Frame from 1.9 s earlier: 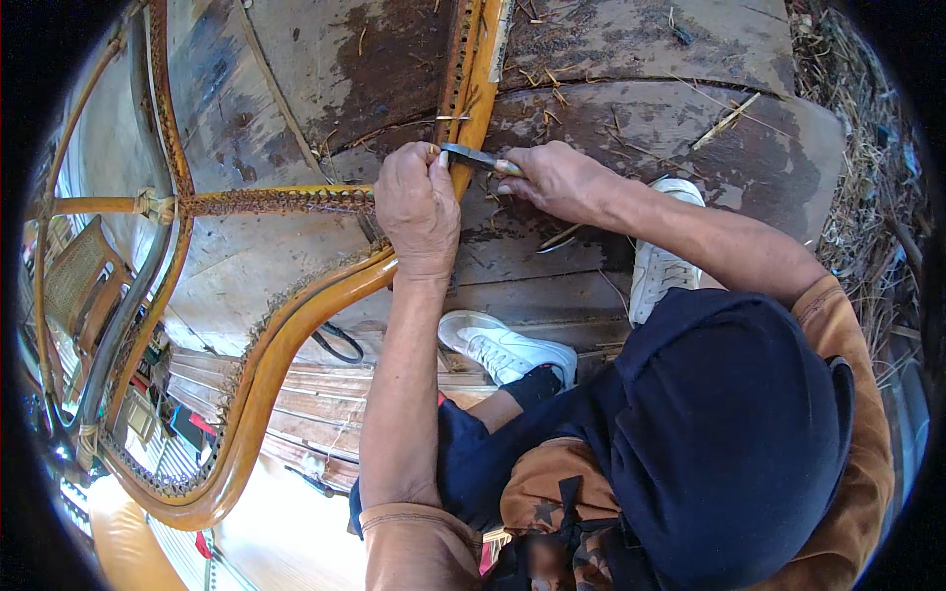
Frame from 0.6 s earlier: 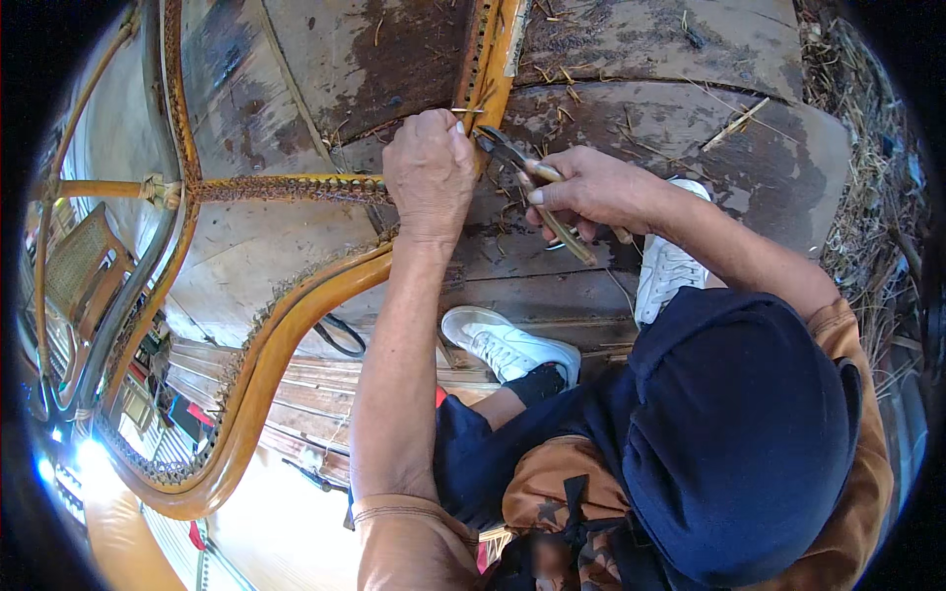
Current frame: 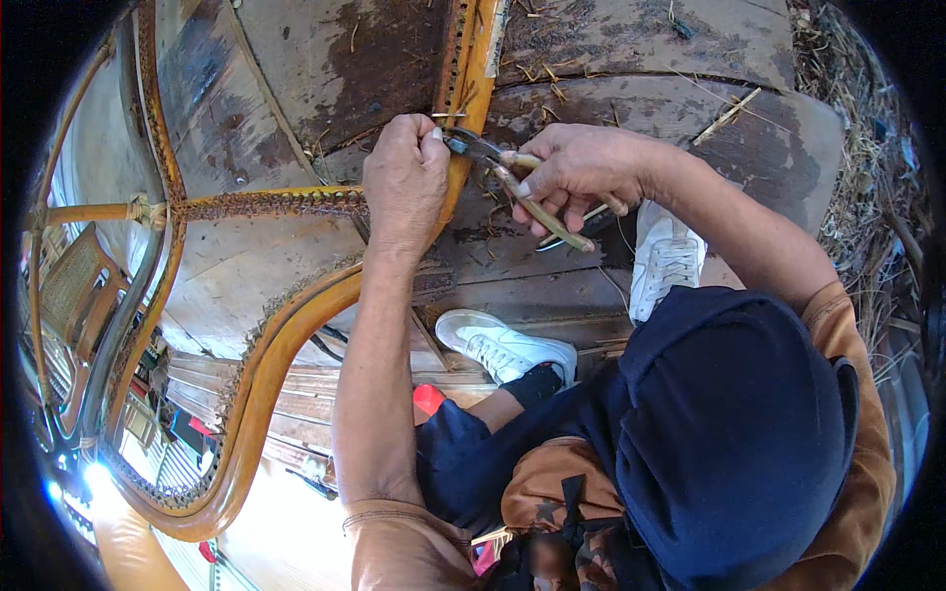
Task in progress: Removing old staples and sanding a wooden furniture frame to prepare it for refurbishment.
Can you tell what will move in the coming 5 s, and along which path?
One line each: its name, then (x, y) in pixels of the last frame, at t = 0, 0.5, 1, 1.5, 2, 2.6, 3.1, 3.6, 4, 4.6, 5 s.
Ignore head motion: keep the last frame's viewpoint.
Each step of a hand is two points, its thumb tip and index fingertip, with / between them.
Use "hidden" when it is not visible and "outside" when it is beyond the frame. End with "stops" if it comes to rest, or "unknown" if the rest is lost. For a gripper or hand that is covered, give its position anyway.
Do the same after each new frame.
pliers with tan handles: (506, 165) (495, 168) (502, 161) (529, 138) (497, 168) (536, 157) (500, 182) (491, 180) (495, 183) (488, 175) (486, 176)
left hand: (431, 135)/(427, 131) (422, 136)/(420, 130) (416, 140)/(412, 132) (432, 133)/(415, 120) (387, 101)/(389, 99) (415, 141)/(407, 127) (430, 164)/(422, 144) (424, 165)/(420, 155) (429, 164)/(423, 152) (426, 164)/(421, 150) (420, 174)/(407, 142)
right hand: (521, 196)/(518, 201) (501, 200)/(504, 204) (501, 191)/(510, 195) (527, 169)/(524, 163) (522, 198)/(519, 191) (547, 183)/(541, 180) (516, 212)/(508, 209) (495, 206)/(496, 208) (497, 209)/(498, 216) (493, 204)/(513, 207) (493, 201)/(511, 197)

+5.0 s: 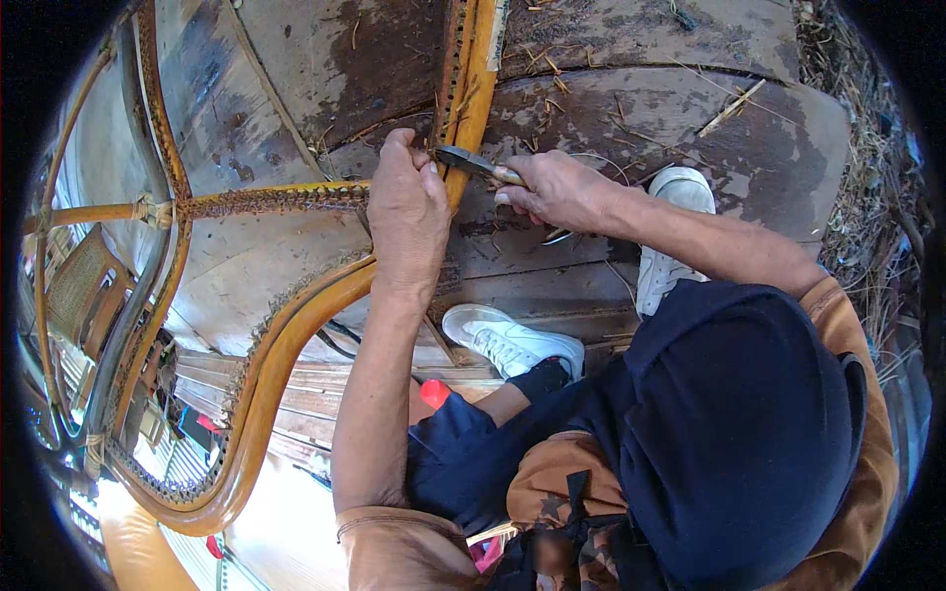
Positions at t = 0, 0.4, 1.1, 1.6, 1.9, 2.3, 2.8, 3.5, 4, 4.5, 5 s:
pliers with tan handles: (491, 170) (491, 173) (529, 127) (505, 181) (506, 180) (502, 181) (494, 177) (492, 175) (537, 137) (509, 182) (505, 179)
left hand: (424, 169)/(411, 137) (422, 167)/(408, 136) (440, 161)/(428, 135) (434, 164)/(430, 146) (432, 165)/(430, 148) (435, 159)/(429, 135) (432, 157)/(425, 151) (433, 167)/(425, 157) (443, 161)/(425, 144) (441, 153)/(434, 144) (436, 153)/(429, 148)
right hand: (498, 195)/(517, 191) (498, 197)/(509, 183) (517, 162)/(516, 157) (515, 215)/(512, 215) (513, 212)/(511, 216) (503, 210)/(507, 217) (492, 206)/(503, 215) (494, 203)/(514, 207) (522, 163)/(525, 157) (525, 219)/(518, 215) (517, 212)/(520, 216)

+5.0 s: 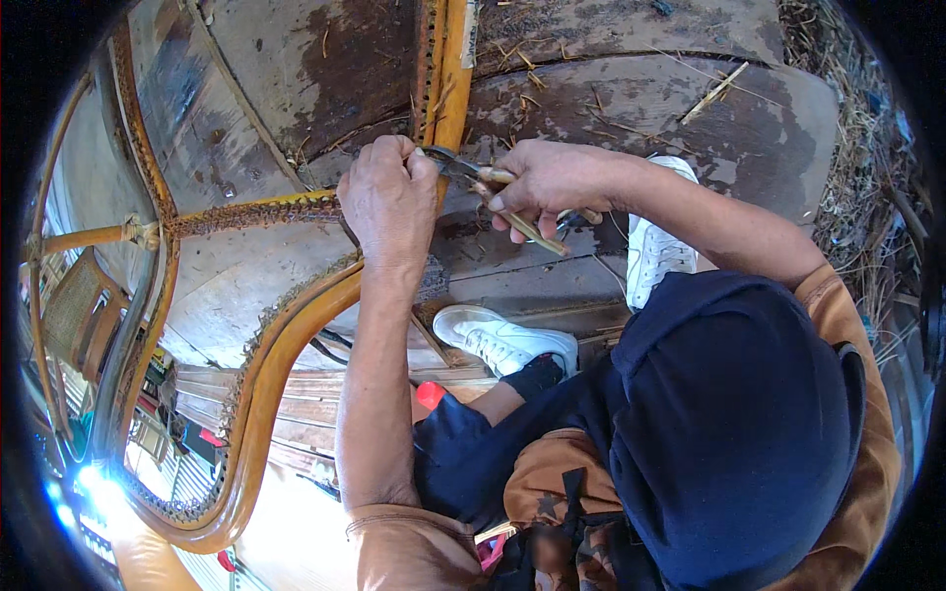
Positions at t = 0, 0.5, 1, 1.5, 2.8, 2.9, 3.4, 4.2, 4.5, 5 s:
frayed rattan scrap: hidden hidden hidden hidden hidden hidden hidden (409, 166) (344, 99) hidden
left hand: (414, 157)/(407, 153) (407, 157)/(403, 155) (408, 164)/(405, 158) (416, 165)/(411, 162) (413, 171)/(409, 168) (415, 169)/(413, 166) (414, 171)/(411, 165) (418, 192)/(413, 182) (353, 132)/(339, 119) (422, 181)/(412, 168)
right hand: (499, 212)/(503, 216) (503, 211)/(504, 214) (500, 220)/(495, 221) (473, 216)/(486, 220) (480, 209)/(484, 220) (475, 210)/(489, 218) (477, 210)/(496, 213) (480, 211)/(492, 195) (501, 210)/(499, 199) (504, 231)/(497, 227)

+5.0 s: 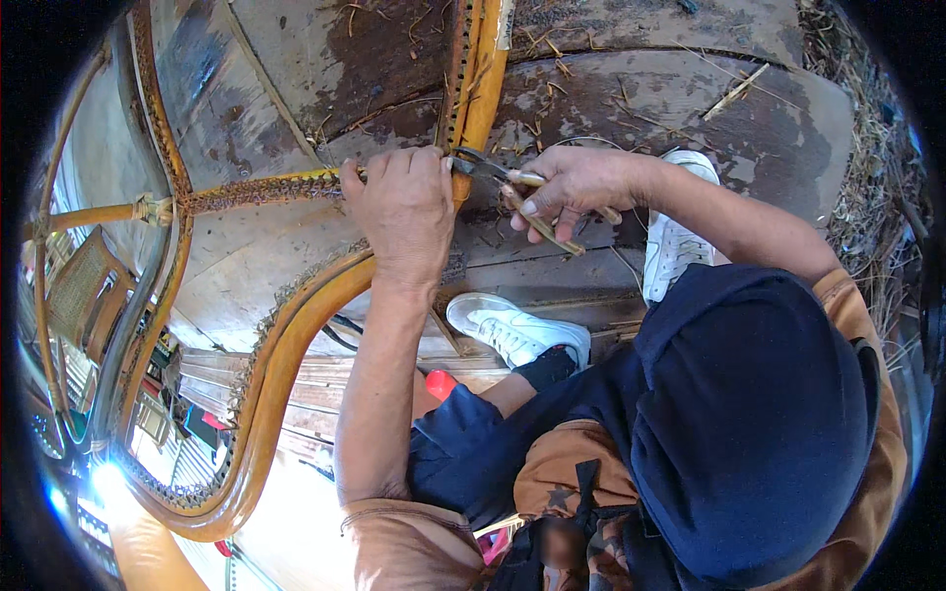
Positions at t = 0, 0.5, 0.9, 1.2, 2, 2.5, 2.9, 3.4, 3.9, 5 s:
pliers with tan handles: (510, 180) (501, 182) (504, 178) (503, 179) (563, 158) (540, 186) (509, 178) (503, 177) (503, 174) (508, 187)
right hand: (525, 217)/(518, 214) (510, 211)/(505, 215) (498, 207)/(515, 214) (501, 206)/(514, 207) (562, 195)/(560, 191) (555, 221)/(554, 221) (525, 213)/(516, 213) (501, 203)/(517, 211) (512, 194)/(525, 182) (533, 225)/(527, 222)

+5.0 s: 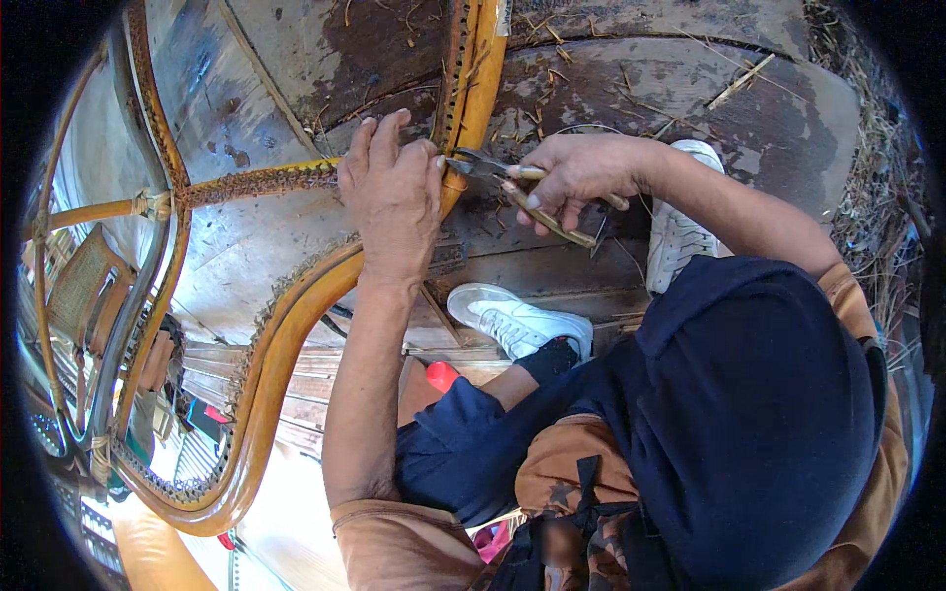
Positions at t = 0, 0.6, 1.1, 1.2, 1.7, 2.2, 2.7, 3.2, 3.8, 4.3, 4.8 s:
pliers with tan handles: (508, 176) (507, 168) (505, 176) (505, 175) (500, 168) (499, 170) (499, 172) (504, 174) (543, 195) (539, 186) (522, 191)
left hand: (430, 165)/(426, 146) (432, 160)/(431, 149) (412, 150)/(405, 135) (425, 157)/(418, 141) (431, 161)/(428, 149) (429, 164)/(430, 153) (436, 165)/(434, 156) (439, 173)/(436, 165) (448, 210)/(438, 198) (429, 156)/(418, 140) (397, 186)/(393, 167)
right hand: (534, 214)/(528, 211) (527, 201)/(524, 202) (528, 211)/(521, 212) (529, 212)/(521, 213) (518, 200)/(516, 203) (502, 198)/(525, 202) (501, 198)/(517, 197) (510, 198)/(518, 183) (563, 225)/(558, 208) (563, 217)/(567, 215) (541, 225)/(542, 226)

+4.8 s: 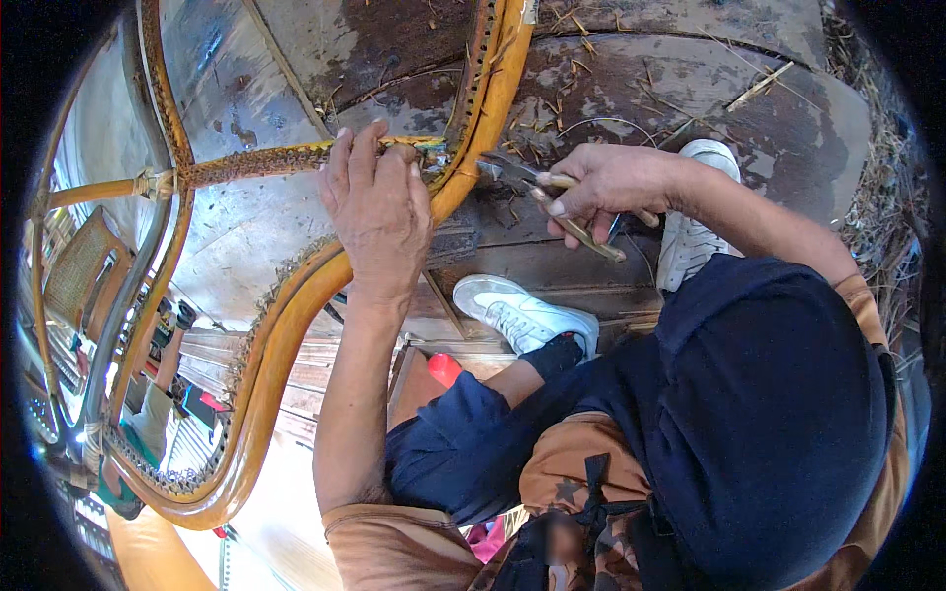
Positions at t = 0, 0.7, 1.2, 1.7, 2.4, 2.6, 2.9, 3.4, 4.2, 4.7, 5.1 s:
pliers with tan handles: (538, 182) (517, 169) (514, 161) (526, 146) (573, 134) (563, 144) (555, 157) (527, 168) (517, 157) (539, 184) (552, 183)
right hand: (557, 217)/(557, 218) (525, 201)/(535, 206) (519, 192)/(541, 195) (550, 168)/(560, 152) (585, 173)/(588, 167) (572, 183)/(567, 173) (564, 190)/(557, 182) (541, 195)/(545, 204) (546, 173)/(542, 159) (558, 207)/(548, 209) (572, 215)/(573, 211)

